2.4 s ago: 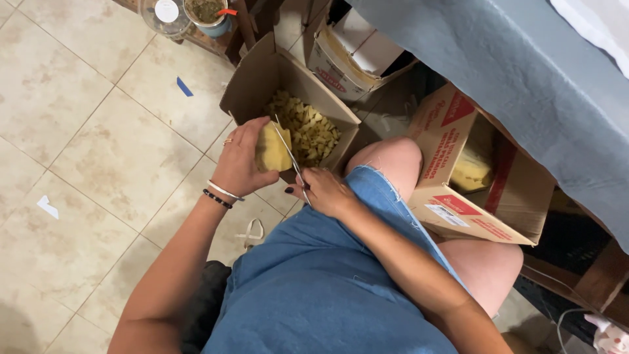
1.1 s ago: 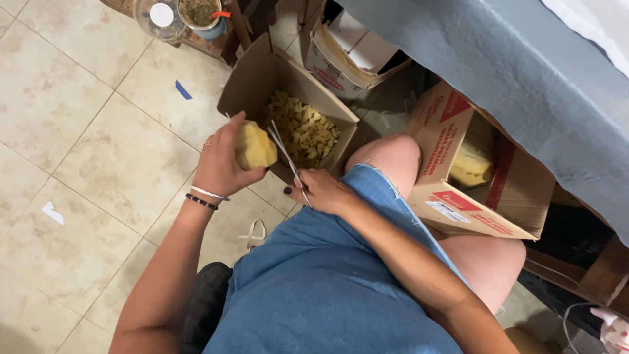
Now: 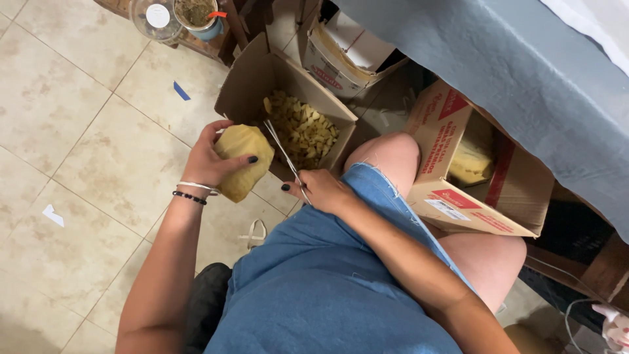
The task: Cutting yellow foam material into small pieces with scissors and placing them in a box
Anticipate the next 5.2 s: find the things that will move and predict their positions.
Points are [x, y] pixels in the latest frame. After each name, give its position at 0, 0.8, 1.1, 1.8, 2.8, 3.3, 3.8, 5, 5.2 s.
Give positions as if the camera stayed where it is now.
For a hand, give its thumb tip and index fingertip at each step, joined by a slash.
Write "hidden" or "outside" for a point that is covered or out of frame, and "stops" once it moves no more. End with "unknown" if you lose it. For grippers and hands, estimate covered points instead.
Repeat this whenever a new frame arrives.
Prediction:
yellow foam piece: [244, 161] [254, 163] [244, 162] [256, 171] [260, 159] [263, 172] [254, 162] [248, 169] [254, 151]
left hand: [256, 160]/[231, 123] [263, 149]/[243, 123] [250, 151]/[235, 128] [267, 159]/[260, 139] [265, 148]/[259, 131] [268, 159]/[265, 142] [258, 153]/[254, 136] [260, 159]/[260, 145] [257, 159]/[253, 134]

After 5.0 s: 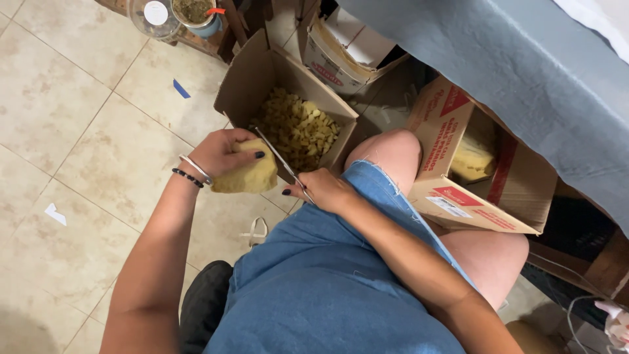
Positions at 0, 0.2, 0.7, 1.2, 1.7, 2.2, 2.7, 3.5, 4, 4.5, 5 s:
yellow foam piece: [248, 167] [253, 149] [281, 149] [277, 168] [255, 158] [250, 161] [242, 157] [240, 150] [256, 156] [258, 155] [267, 169]
metal scissors: [288, 168] [302, 159] [337, 136] [327, 146] [291, 163] [289, 164] [288, 170] [288, 170] [294, 168] stops
left hand: [259, 157]/[260, 143] [256, 157]/[252, 132] [284, 171]/[265, 141] [286, 176]/[280, 145] [272, 150]/[256, 137] [269, 152]/[254, 143] [251, 155]/[237, 133] [254, 148]/[243, 129] [270, 151]/[263, 132] [274, 149]/[266, 133] [282, 170]/[277, 151]
right hand: [285, 188]/[302, 193] [292, 178]/[298, 182] [301, 159]/[308, 150] [298, 169]/[302, 157] [296, 194]/[304, 179] [288, 184]/[307, 186] [283, 189]/[307, 193] [285, 194]/[303, 191] [289, 192]/[305, 188] [291, 183]/[305, 190] [289, 184]/[303, 189]

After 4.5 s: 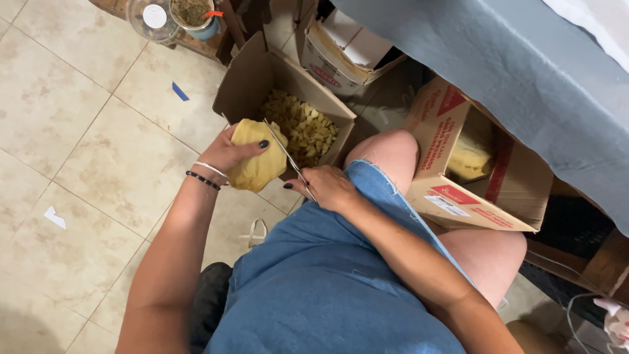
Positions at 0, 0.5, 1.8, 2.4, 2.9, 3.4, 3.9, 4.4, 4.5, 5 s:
yellow foam piece: [257, 155] [265, 169] [260, 168] [248, 168] [257, 165] [247, 164] [257, 172] [246, 165] [246, 165] [260, 166]
left hand: [272, 149]/[264, 133] [280, 169]/[275, 151] [269, 158]/[267, 145] [259, 151]/[262, 142] [265, 149]/[265, 135] [254, 152]/[257, 138] [266, 159]/[271, 149] [257, 160]/[258, 141] [256, 159]/[258, 144] [268, 155]/[268, 141]
right hand: [289, 182]/[304, 189] [288, 183]/[302, 189] [287, 185]/[309, 191] [282, 201]/[303, 188] [287, 184]/[307, 189] [287, 188]/[308, 188] [288, 188]/[309, 187] [285, 193]/[307, 187] [284, 199]/[306, 190] [288, 187]/[308, 191]

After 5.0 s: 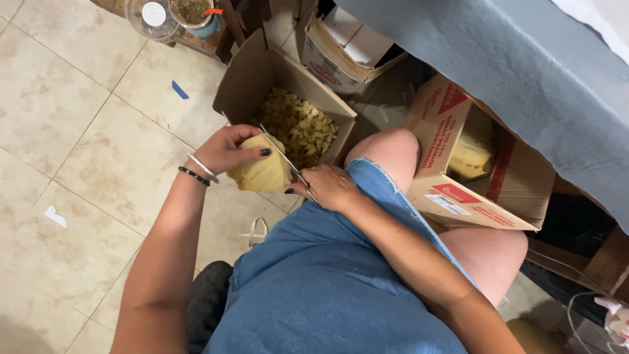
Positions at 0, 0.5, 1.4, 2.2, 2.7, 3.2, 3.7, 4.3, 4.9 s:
yellow foam piece: [260, 165] [253, 161] [254, 152] [255, 167] [249, 157] [261, 165] [258, 157] [266, 166] [249, 158]
left hand: [268, 154]/[268, 140] [249, 161]/[240, 143] [249, 141]/[233, 126] [262, 158]/[251, 132] [252, 145]/[233, 126] [272, 158]/[259, 130] [264, 145]/[247, 130] [277, 161]/[269, 134] [258, 147]/[249, 136]

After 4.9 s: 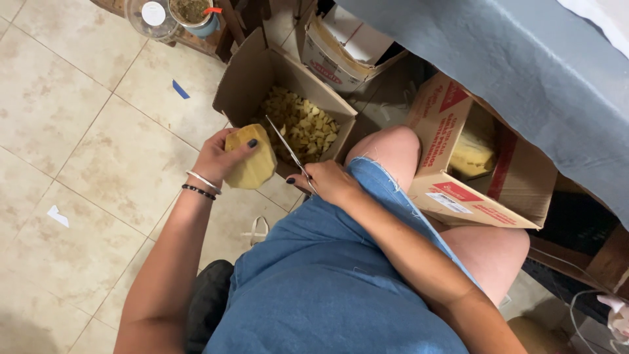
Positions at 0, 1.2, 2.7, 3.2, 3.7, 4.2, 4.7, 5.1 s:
left hand: [259, 146]/[250, 134] [253, 156]/[241, 130] [254, 148]/[247, 129] [257, 154]/[243, 136] [261, 158]/[244, 133] [252, 158]/[233, 122] [265, 157]/[248, 120] [247, 146]/[237, 125]
right hand: [294, 181]/[308, 187] [289, 183]/[308, 183] [288, 185]/[296, 183] [288, 178]/[300, 185] [290, 177]/[300, 182] [285, 187]/[304, 182] [292, 180]/[305, 183] [289, 186]/[298, 183]

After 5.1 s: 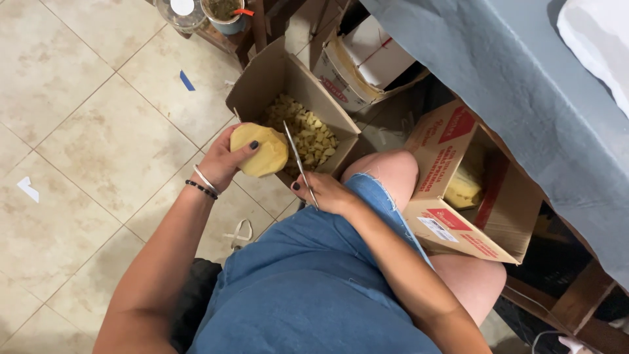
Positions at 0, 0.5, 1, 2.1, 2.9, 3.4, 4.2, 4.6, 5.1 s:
yellow foam piece: [259, 149] [266, 149] [262, 149] [266, 149] [257, 151] [270, 157] [243, 153] [237, 162] [280, 174]
metal scissors: [300, 165] [301, 164] [297, 166] [298, 168] [298, 167] [299, 169] [338, 153] [399, 204] [337, 201]
left hand: [258, 144]/[250, 123] [268, 145]/[260, 123] [265, 144]/[250, 130] [269, 145]/[257, 134] [258, 145]/[247, 127] [276, 154]/[267, 133] [250, 154]/[233, 131] [243, 162]/[231, 148] [293, 180]/[284, 154]
right hand: [294, 189]/[301, 189] [296, 184]/[304, 192] [289, 192]/[308, 189] [294, 189]/[305, 193] [292, 188]/[303, 192] [292, 187]/[308, 194] [336, 181]/[337, 173] [392, 233]/[390, 234] [326, 234]/[349, 218]

